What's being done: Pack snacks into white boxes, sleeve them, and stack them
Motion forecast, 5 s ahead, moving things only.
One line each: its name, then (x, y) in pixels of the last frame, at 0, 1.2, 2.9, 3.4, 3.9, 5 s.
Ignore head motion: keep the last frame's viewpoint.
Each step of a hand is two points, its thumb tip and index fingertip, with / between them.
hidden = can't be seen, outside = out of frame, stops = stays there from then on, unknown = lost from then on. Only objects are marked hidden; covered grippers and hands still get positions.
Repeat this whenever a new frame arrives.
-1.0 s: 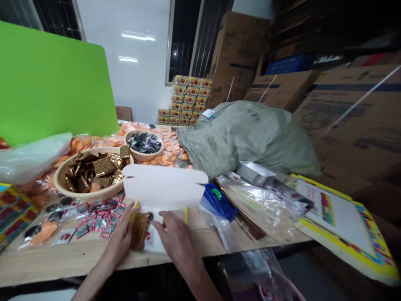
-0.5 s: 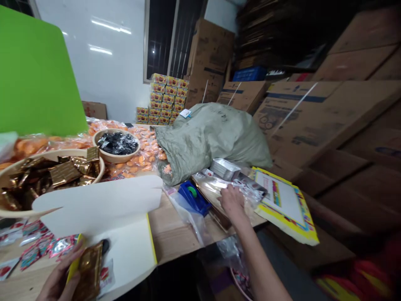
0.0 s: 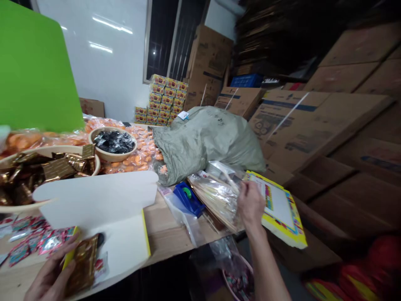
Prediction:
white box with yellow flaps: (108, 226) (115, 218) hidden (105, 217) stops
wooden stick in clear wrapper: (229, 178) (110, 218) (119, 230) hidden hidden hidden
orange snack packet: hidden hidden (154, 150) (124, 229) (124, 245) hidden
orange snack packet: outside outside outside outside outside (67, 250)
left hand: (76, 251)/(80, 240) (101, 240)/(102, 229) unknown
right hand: (245, 185)/(241, 185) (128, 233)/(118, 235) (152, 142)/(156, 146) (134, 244)/(130, 227) (129, 238)/(125, 233) (78, 255)/(93, 223)

